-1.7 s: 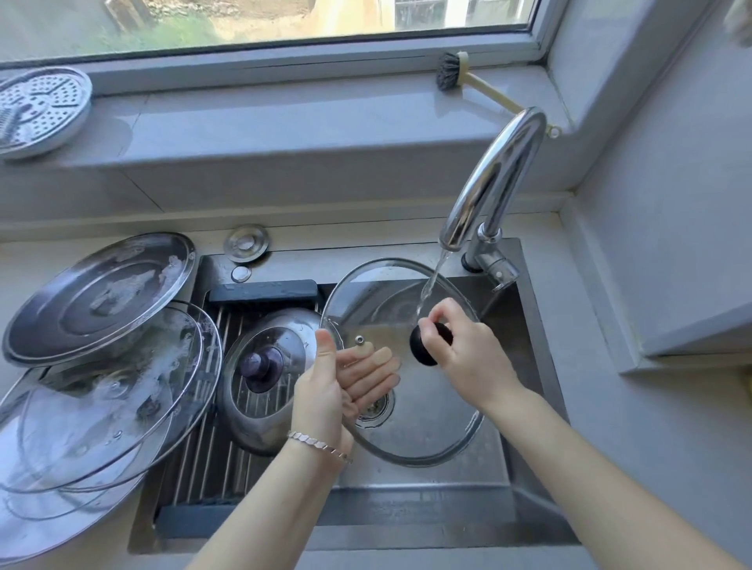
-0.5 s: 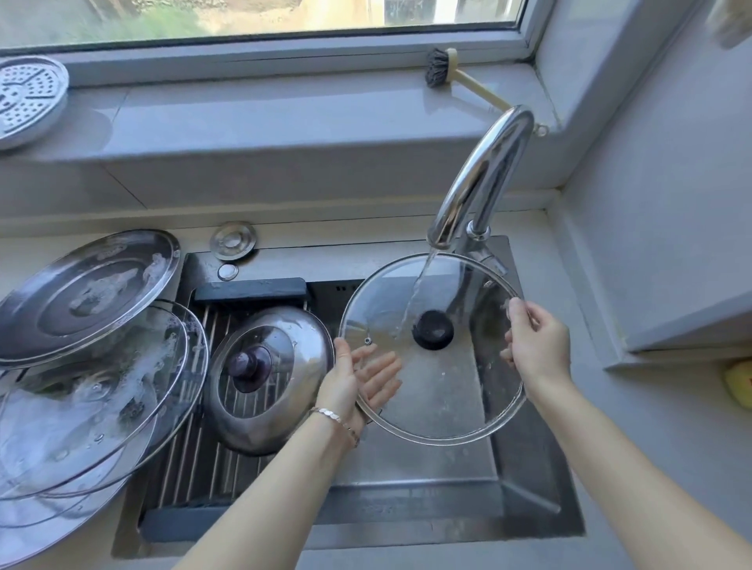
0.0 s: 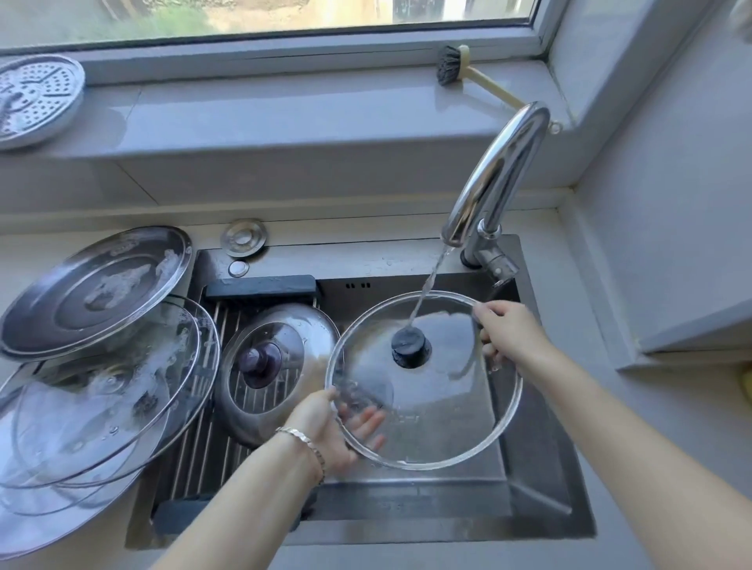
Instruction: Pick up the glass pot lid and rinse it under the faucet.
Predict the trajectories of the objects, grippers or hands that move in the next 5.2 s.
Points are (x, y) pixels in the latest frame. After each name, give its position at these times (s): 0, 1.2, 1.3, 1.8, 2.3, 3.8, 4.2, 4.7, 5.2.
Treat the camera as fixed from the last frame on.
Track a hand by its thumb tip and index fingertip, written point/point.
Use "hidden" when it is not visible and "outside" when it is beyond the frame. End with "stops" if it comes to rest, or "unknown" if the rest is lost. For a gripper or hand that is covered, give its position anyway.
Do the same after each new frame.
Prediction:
glass lid with black knob: (423, 378) (439, 359) (435, 356) (400, 358) (453, 342) (422, 404) (436, 419) (324, 417) (254, 421)
left hand: (342, 386)/(356, 404) (347, 353)/(363, 372) (341, 342)/(353, 357) (343, 256)/(357, 243) (355, 338)/(395, 353) (346, 351)/(345, 361) (301, 426)/(307, 433) (202, 456)/(211, 460) (140, 465)/(145, 472)
right hand: (475, 305)/(470, 323) (529, 308)/(502, 326) (511, 330)/(502, 353) (488, 339)/(452, 347) (462, 249)/(469, 281) (439, 342)/(434, 345) (464, 352)/(458, 361) (375, 359)/(364, 362) (292, 395)/(284, 391)

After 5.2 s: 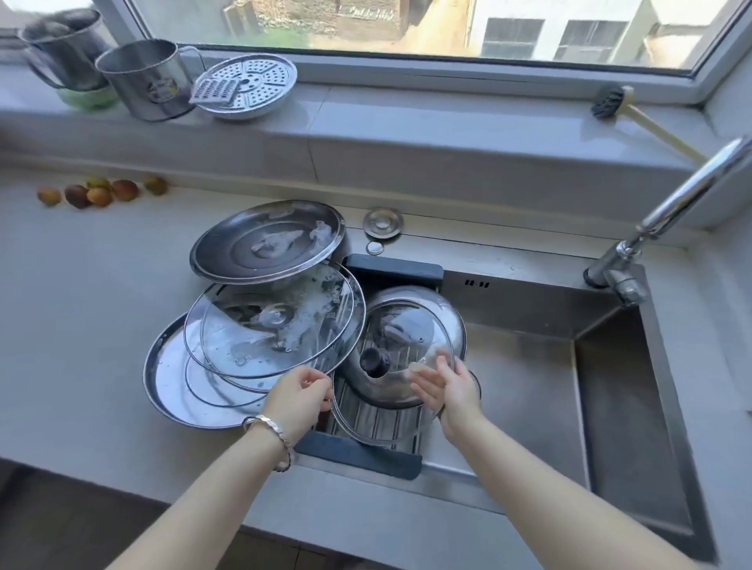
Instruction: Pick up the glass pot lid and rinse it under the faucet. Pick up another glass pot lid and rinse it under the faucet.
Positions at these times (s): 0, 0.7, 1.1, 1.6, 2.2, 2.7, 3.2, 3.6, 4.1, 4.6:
glass lid with silver knob: (270, 320) (270, 320) (270, 321) (270, 335) (472, 343) (525, 343) (520, 331) (531, 338) (550, 348) (554, 350)
chrome faucet handle: (630, 293) (630, 293) (630, 293) (630, 293) (630, 293) (635, 293) (630, 291) (638, 291) (667, 284) (667, 284)
left hand: (324, 378)/(332, 383) (293, 350)/(298, 360) (224, 353)/(209, 337) (188, 338)/(197, 340) (372, 320)/(408, 327) (451, 305)/(475, 319) (456, 286)/(478, 302) (464, 289)/(487, 306) (479, 293)/(501, 311) (481, 295)/(501, 311)
right hand: (436, 357)/(431, 352) (427, 374)/(439, 348) (318, 341)/(329, 334) (348, 346)/(342, 328) (574, 375)/(561, 366) (644, 286)/(638, 315) (625, 296)/(615, 300) (634, 308)/(620, 318) (552, 300)/(565, 267) (518, 363)/(505, 318)

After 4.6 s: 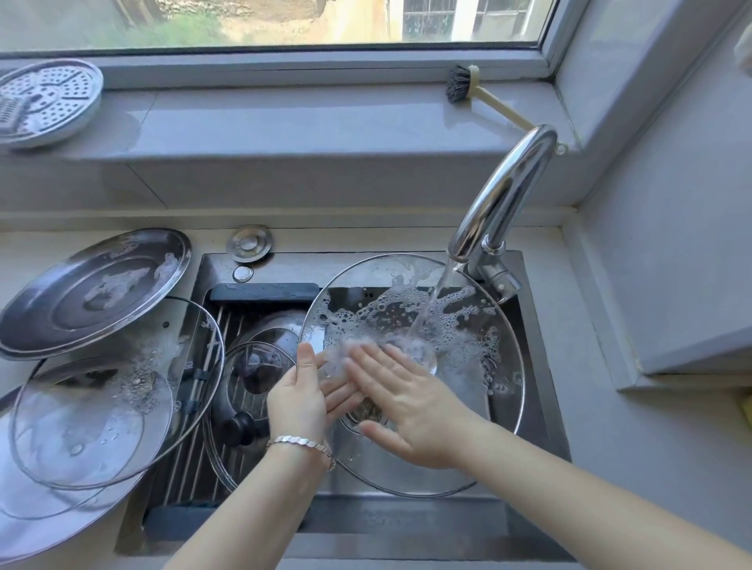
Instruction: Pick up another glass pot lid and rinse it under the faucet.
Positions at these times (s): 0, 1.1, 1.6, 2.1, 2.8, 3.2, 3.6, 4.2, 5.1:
glass lid with silver knob: (412, 374) (440, 409) (436, 410) (436, 413) (431, 394) (421, 361) (380, 330) (389, 338) (451, 452)
left hand: (307, 337)/(336, 350) (341, 357)/(370, 380) (336, 352)/(365, 372) (342, 353)/(371, 379) (339, 339)/(368, 370) (320, 326)/(352, 339) (281, 307)/(314, 319) (295, 311)/(324, 326) (383, 387)/(352, 418)
right hand: (356, 409)/(350, 351) (345, 368)/(349, 311) (376, 340)/(393, 286) (344, 356)/(352, 295) (354, 328)/(376, 271) (358, 340)/(366, 285) (396, 388)/(392, 331) (390, 417)/(400, 351) (490, 420)/(462, 422)

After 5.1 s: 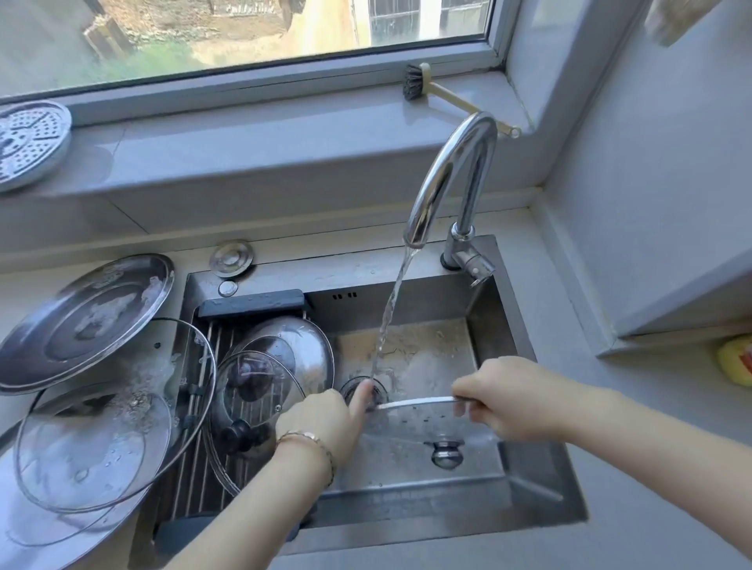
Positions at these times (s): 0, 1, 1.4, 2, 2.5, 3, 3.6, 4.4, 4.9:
glass lid with silver knob: (430, 429) (414, 371) (407, 372) (370, 353) (352, 319) (348, 315) (398, 341) (369, 361) (347, 345)
left hand: (365, 378)/(341, 412) (349, 330)/(388, 347) (335, 329)/(374, 357) (265, 336)/(317, 343) (248, 320)/(301, 317) (242, 322)/(296, 317) (293, 318)/(337, 323) (270, 340)/(321, 350) (253, 327)/(304, 337)
right hand: (466, 395)/(443, 401) (387, 273)/(420, 250) (359, 291)/(397, 259) (403, 339)/(399, 297) (373, 357)/(394, 302) (390, 337)/(424, 290) (324, 376)/(314, 339) (373, 322)/(386, 304) (394, 296)/(401, 336)

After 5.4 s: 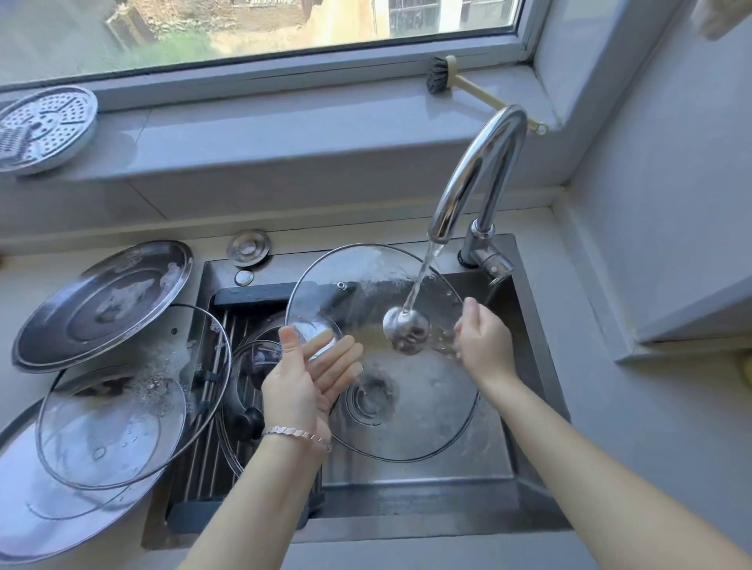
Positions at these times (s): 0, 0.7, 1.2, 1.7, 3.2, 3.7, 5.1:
glass lid with silver knob: (383, 351) (456, 347) (364, 350) (439, 389) (375, 353) (370, 374) (468, 398)
left hand: (287, 322)/(334, 336) (354, 355)/(383, 372) (284, 307)/(297, 322) (342, 330)/(349, 385) (310, 319)/(322, 312) (321, 341)/(318, 331) (345, 436)/(357, 439)
right hand: (471, 297)/(458, 330) (526, 276)/(515, 284) (444, 343)/(422, 351) (471, 385)/(441, 389) (474, 306)/(483, 297) (465, 303)/(470, 275) (461, 333)/(453, 337)

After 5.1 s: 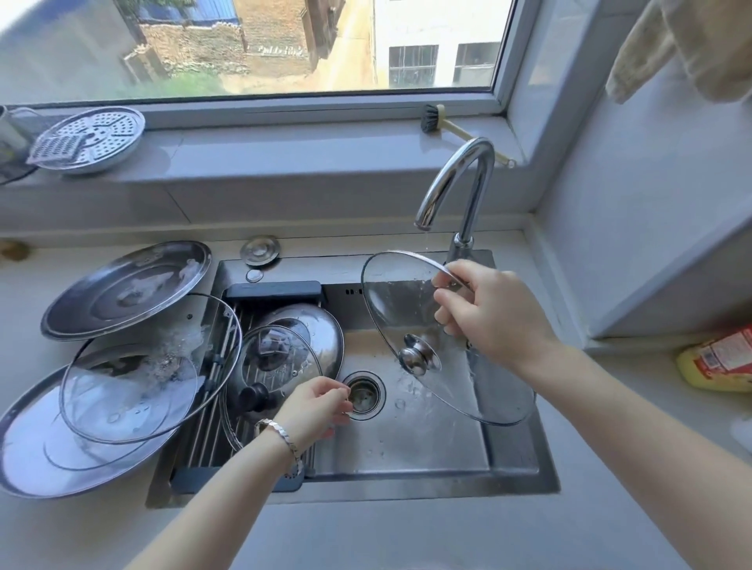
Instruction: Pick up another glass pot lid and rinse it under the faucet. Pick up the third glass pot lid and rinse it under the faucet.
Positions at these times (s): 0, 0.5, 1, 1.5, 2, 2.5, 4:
glass lid with silver knob: (444, 341) (394, 333) (292, 331) (262, 354) (267, 348) (262, 347) (264, 339)
glass lid without knob: (150, 368) (150, 368) (150, 368) (133, 360) (138, 360) (150, 396) (399, 334)
left hand: (345, 388)/(354, 391) (283, 398)/(294, 400) (209, 407)/(211, 401) (137, 395)/(139, 390) (147, 395)/(147, 393) (124, 458)/(122, 437) (306, 297)/(335, 318)
right hand: (441, 292)/(434, 294) (389, 272)/(381, 277) (354, 287)/(346, 291) (317, 325)/(319, 321) (307, 325)/(325, 320) (316, 323)/(329, 308) (478, 303)/(468, 301)

